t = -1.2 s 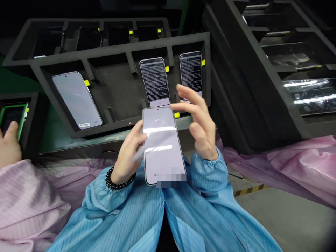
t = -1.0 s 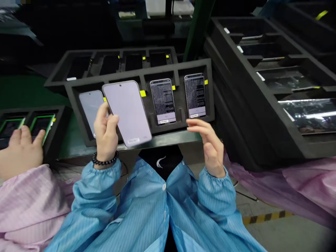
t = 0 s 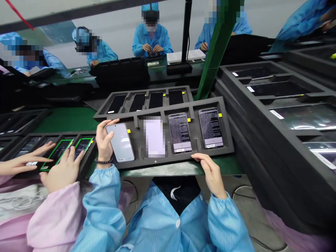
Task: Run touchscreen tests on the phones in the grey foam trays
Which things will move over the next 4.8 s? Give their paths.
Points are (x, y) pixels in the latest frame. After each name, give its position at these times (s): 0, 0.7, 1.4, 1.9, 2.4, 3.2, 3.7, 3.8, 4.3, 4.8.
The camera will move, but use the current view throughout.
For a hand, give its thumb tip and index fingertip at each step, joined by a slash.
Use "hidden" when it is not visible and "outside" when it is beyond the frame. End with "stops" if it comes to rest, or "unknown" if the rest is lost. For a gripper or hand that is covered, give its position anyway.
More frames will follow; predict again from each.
smartphone with protective film and yellow tab: (120, 142) (174, 187) (185, 216) (193, 203) (197, 214) (183, 199) (118, 138) (124, 141) stops
left hand: (115, 132)/(112, 122) (165, 170)/(163, 157) (173, 203)/(171, 177) (186, 191)/(185, 172) (190, 192)/(188, 172) (175, 183)/(178, 166) (114, 138)/(112, 131) (119, 140)/(118, 135) (128, 172)/(125, 162) (126, 172)/(123, 159)
right hand: (202, 160)/(193, 159) (194, 165)/(190, 170) outside/(199, 238) (196, 184)/(198, 191) (211, 162)/(191, 163) (222, 160)/(203, 163) (200, 162)/(191, 164) (191, 158)/(182, 162) (156, 163)/(149, 155) (154, 164)/(150, 155)

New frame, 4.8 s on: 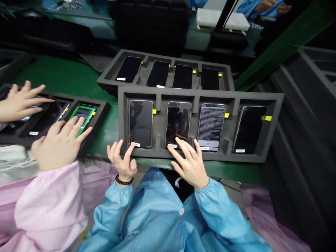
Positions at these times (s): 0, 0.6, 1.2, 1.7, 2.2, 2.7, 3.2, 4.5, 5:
smartphone with protective film and yellow tab: (178, 125) (178, 125) (178, 125) (178, 125) (178, 125) (178, 125) (178, 125) (178, 125) (149, 109)
smartphone with protective film and yellow tab: (141, 124) (141, 124) (141, 124) (141, 124) (141, 124) (141, 124) (141, 124) (141, 124) (116, 110)
grey foam tray with four phones: (195, 126) (195, 126) (195, 126) (195, 126) (195, 126) (195, 126) (195, 126) (196, 132) (172, 118)
left hand: (135, 158)/(134, 144) (136, 158)/(134, 145) (132, 162)/(127, 146) (133, 164)/(126, 146) (132, 166)/(132, 143) (129, 165)/(129, 145) (130, 166)/(131, 146) (122, 138)/(121, 132) unknown
right hand: (172, 159)/(168, 147) (174, 158)/(169, 147) (174, 159)/(171, 146) (175, 159)/(171, 146) (191, 152)/(182, 147) (186, 140)/(186, 125) (190, 141)/(190, 128) (254, 156)/(271, 146) unknown

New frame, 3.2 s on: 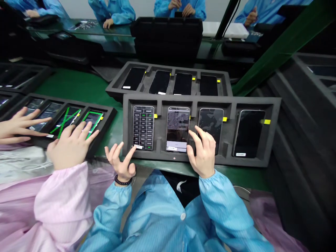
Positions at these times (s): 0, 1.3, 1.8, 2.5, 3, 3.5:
smartphone with protective film and yellow tab: (177, 129) (177, 129) (151, 115) (83, 77) (74, 79) hidden
smartphone with protective film and yellow tab: (143, 127) (143, 127) (121, 114) (63, 80) (61, 83) hidden
grey foam tray with four phones: (194, 130) (195, 135) (171, 121) (100, 81) (89, 78) (117, 71)
left hand: (132, 167)/(134, 148) (126, 141)/(125, 136) unknown
right hand: (189, 144)/(189, 131) (254, 160)/(271, 150) unknown

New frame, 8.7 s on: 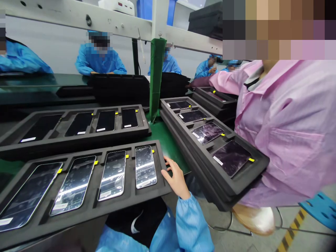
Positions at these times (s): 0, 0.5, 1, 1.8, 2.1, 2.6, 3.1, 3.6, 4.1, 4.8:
grey foam tray with four phones: (94, 182) (95, 181) (91, 178) (94, 178) (94, 180) (99, 147) (103, 146) (92, 149) stops
right hand: (164, 170)/(163, 157) (164, 169)/(163, 157) (160, 170)/(157, 158) (160, 163)/(149, 161) (160, 166)/(158, 151) (166, 143)/(170, 129) (161, 147)/(167, 134) (155, 150)/(152, 139) (155, 148)/(150, 140) (151, 138)/(147, 130)

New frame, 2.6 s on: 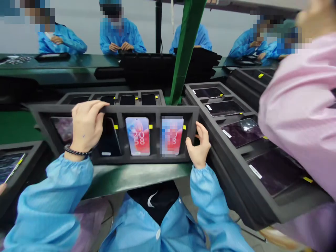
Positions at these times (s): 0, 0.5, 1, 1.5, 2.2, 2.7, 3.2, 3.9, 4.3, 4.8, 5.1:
left hand: (103, 113)/(109, 105) (130, 151)/(133, 135) (131, 150)/(136, 136) (134, 146)/(138, 133) (132, 136)/(136, 124) (130, 135)/(129, 119) (118, 134)/(116, 117) (118, 134)/(120, 120) (120, 134)/(123, 120) (135, 130)/(134, 116) (131, 130)/(130, 116)
right hand: (188, 139)/(195, 124) (181, 141)/(189, 127) (175, 144)/(172, 131) (174, 142)/(170, 132) (171, 130)/(168, 121) (181, 126)/(188, 113) (180, 124)/(179, 119) (165, 125)/(165, 115) (169, 134)/(165, 127) stops

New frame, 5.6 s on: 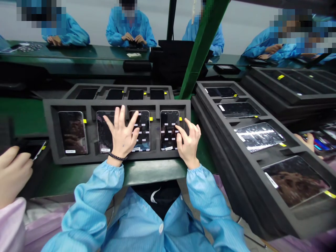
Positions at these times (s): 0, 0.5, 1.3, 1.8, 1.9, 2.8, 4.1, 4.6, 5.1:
left hand: (138, 126)/(137, 112) (131, 142)/(131, 126) (137, 142)/(139, 127) (123, 161)/(124, 145) (123, 162)/(124, 146) (119, 164)/(122, 148) (119, 164)/(122, 148) (118, 164)/(122, 149) (127, 155)/(127, 140)
right hand: (180, 133)/(175, 126) (175, 133)/(172, 124) (166, 141)/(163, 132) (181, 143)/(176, 135) (178, 146)/(174, 139) (166, 156)/(161, 150) (172, 145)/(168, 135) (178, 151)/(170, 149) (150, 146)/(146, 138)

